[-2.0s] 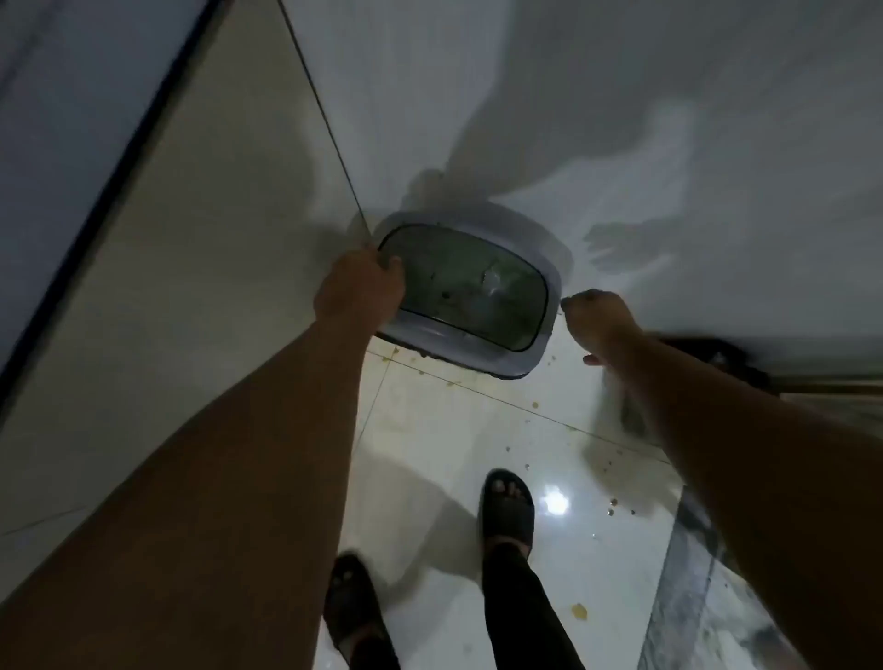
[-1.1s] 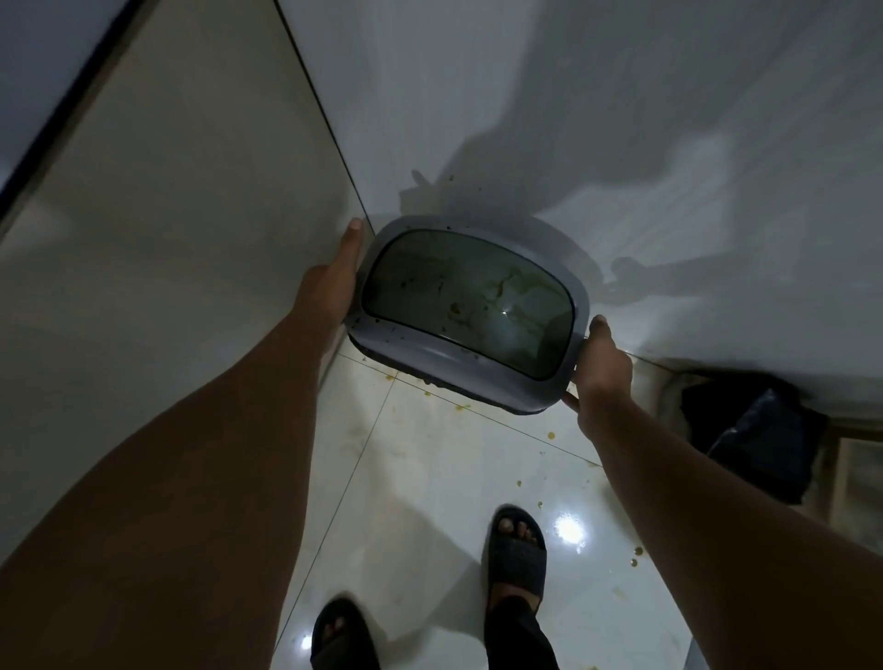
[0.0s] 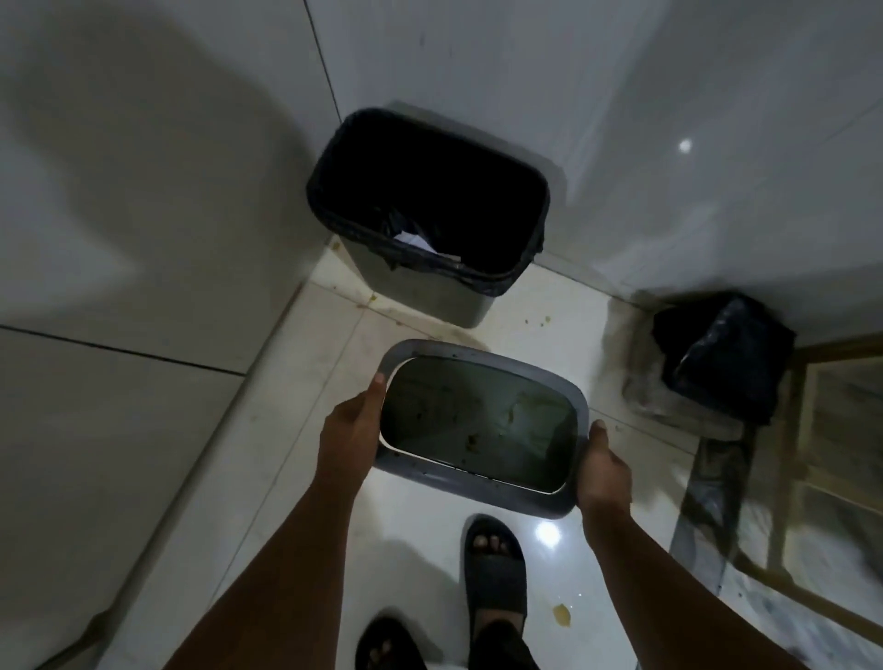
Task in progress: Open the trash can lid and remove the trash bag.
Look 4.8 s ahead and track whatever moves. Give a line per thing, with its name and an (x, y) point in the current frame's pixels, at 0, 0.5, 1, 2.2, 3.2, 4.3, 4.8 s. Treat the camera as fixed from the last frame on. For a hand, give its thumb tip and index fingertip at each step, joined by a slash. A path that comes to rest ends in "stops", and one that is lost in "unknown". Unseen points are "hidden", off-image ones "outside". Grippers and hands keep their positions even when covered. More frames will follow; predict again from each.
grey and green swing lid: (480, 426) (464, 410) stops
black trash bag: (428, 200) (428, 200) (428, 200) (459, 212) (459, 224) (449, 242) (470, 217)
left hand: (377, 375)/(392, 406) (400, 383)/(408, 399) (313, 238)/(336, 258) (346, 240)/(357, 247) (319, 230)/(320, 244) (322, 277)/(319, 281) (347, 204)/(348, 216)
right hand: (601, 423)/(567, 450) (540, 400)/(530, 420) (544, 321)/(531, 340) (573, 277)/(567, 274) (586, 276)/(584, 285) (551, 348)/(546, 353) (578, 277)/(583, 291)

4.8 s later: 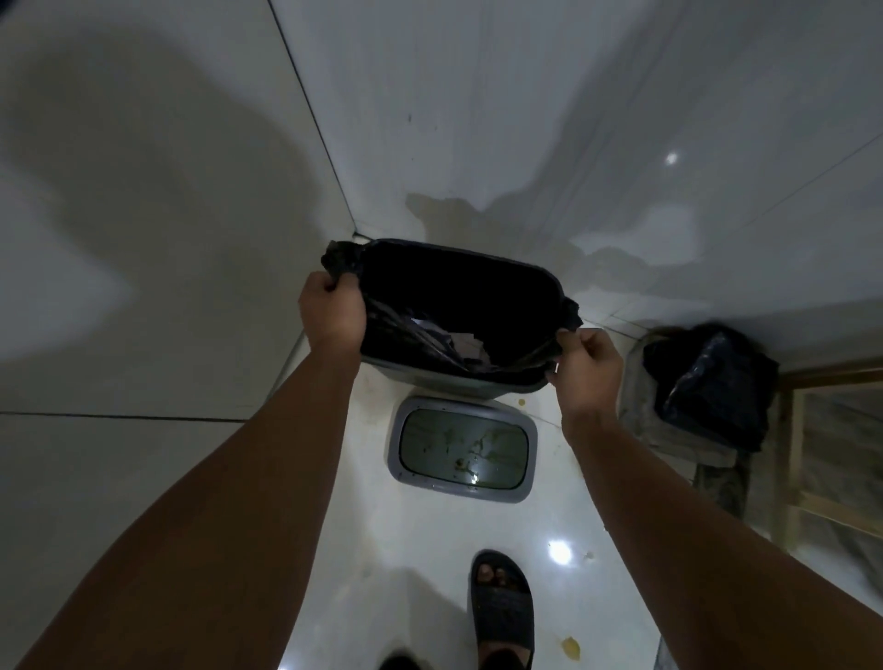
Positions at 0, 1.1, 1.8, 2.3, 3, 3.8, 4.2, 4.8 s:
black trash bag: (455, 311) (479, 313) (487, 337) (466, 326) (472, 314) (459, 325) (458, 328) (471, 324)
left hand: (347, 278)/(348, 289) (434, 272)/(439, 245) (494, 255)/(495, 306) (455, 261)/(464, 304) (456, 255)/(458, 242) (401, 319)/(410, 314) (440, 329)/(425, 298) (460, 300)/(449, 301)
right hand: (561, 335)/(566, 350) (529, 299)/(533, 310) (501, 300)/(505, 280) (483, 272)/(487, 284) (484, 254)/(475, 254) (545, 289)/(517, 281) (498, 327)/(502, 326) (476, 329)/(485, 282)

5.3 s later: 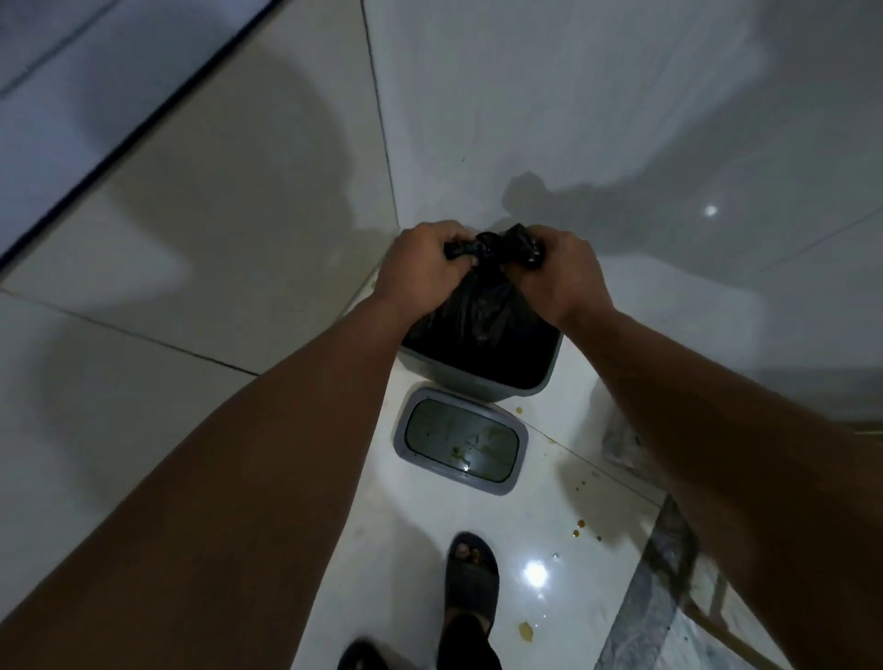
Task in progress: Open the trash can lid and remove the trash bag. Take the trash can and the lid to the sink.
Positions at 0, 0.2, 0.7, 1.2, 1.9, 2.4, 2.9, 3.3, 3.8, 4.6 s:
grey and green swing lid: (461, 439) (461, 439) (461, 439) (461, 439) (461, 439) (461, 439) (461, 439) (461, 439) (461, 440) (402, 445)
green plastic trash can: (476, 352) (476, 352) (476, 352) (476, 352) (476, 352) (476, 352) (476, 352) (469, 326) (472, 328) (458, 336)
black trash bag: (483, 307) (467, 295) (293, 397) (246, 511) (256, 500) (218, 500) stops
left hand: (469, 260)/(476, 248) (429, 247)/(438, 233) (139, 437)/(152, 413) (133, 558)/(144, 544) (185, 540)/(172, 516) (281, 417)/(266, 383) (406, 409)/(389, 388) (405, 426)/(390, 412) (408, 438)/(394, 425) (349, 451)/(335, 441)
right hand: (506, 262)/(514, 259) (479, 246)/(490, 245) (207, 413)/(204, 391) (180, 521)/(176, 508) (215, 518)/(203, 486) (369, 390)/(381, 371) (543, 348)/(574, 343) (538, 368)/(532, 356) (539, 369)/(536, 356) (529, 393)/(530, 362)

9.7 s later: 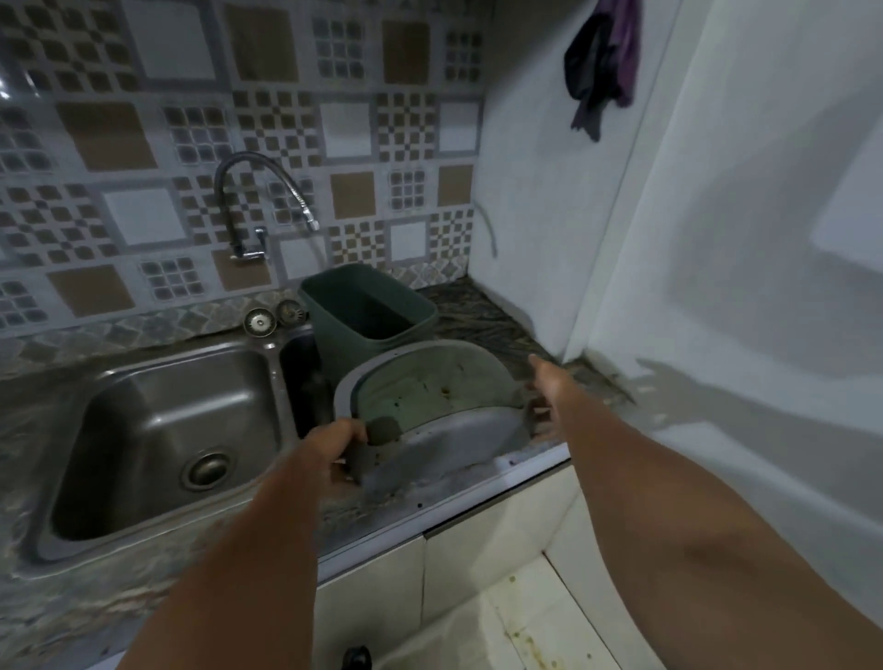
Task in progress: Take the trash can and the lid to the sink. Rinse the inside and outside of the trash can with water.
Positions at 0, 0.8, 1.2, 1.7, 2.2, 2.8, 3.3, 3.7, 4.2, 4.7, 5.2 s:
grey and green swing lid: (435, 412) (521, 382) (528, 387) (527, 380) (529, 363) (487, 362) stops
green plastic trash can: (366, 325) (366, 325) (366, 325) (366, 325) (366, 325) (378, 340) (374, 345) (346, 350) (341, 351) (341, 361) (344, 362)
left hand: (365, 444)/(362, 445) (464, 357)/(456, 367) (483, 327)/(467, 339) (486, 320)/(470, 315) (461, 331)/(465, 330) (332, 313)/(329, 320) (329, 318)/(326, 313) (301, 322)/(300, 313) (298, 320)/(290, 305) (295, 332)/(292, 313) (307, 331)/(297, 332)
right hand: (529, 354)/(525, 387) (599, 337)/(599, 373) (603, 366)/(597, 393) (589, 363)/(577, 382) (550, 360)/(568, 386) (430, 243)/(437, 266) (337, 205)/(346, 218) (284, 213)/(286, 221) (267, 229)/(261, 229) (277, 233)/(266, 237) (359, 247)/(347, 247)

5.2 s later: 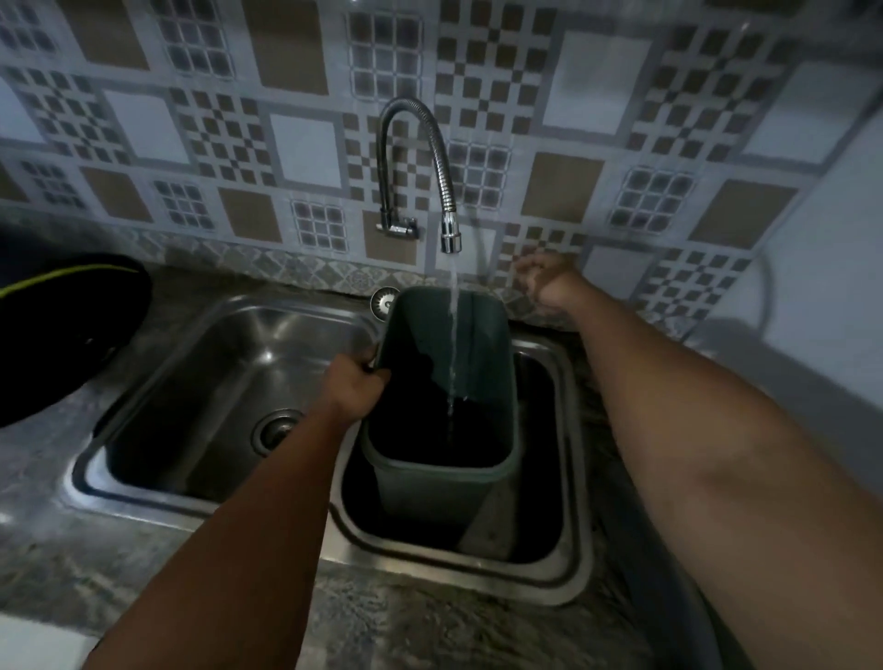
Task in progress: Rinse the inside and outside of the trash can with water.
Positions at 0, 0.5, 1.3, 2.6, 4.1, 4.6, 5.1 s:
green plastic trash can: (441, 407) (475, 416) (463, 407) (480, 344) (488, 378) (477, 378) (478, 393)
left hand: (393, 376)/(388, 363) (414, 387)/(420, 383) (372, 429)/(387, 406) (426, 401)/(416, 377) (437, 354)/(429, 332) (416, 379)/(421, 337) (387, 394)/(404, 353)
right hand: (524, 276)/(508, 269) (559, 442)/(542, 434) (507, 404)/(504, 408) (510, 312)/(503, 314) (550, 321)/(549, 338) (514, 403)/(522, 390) (534, 361)/(542, 371)

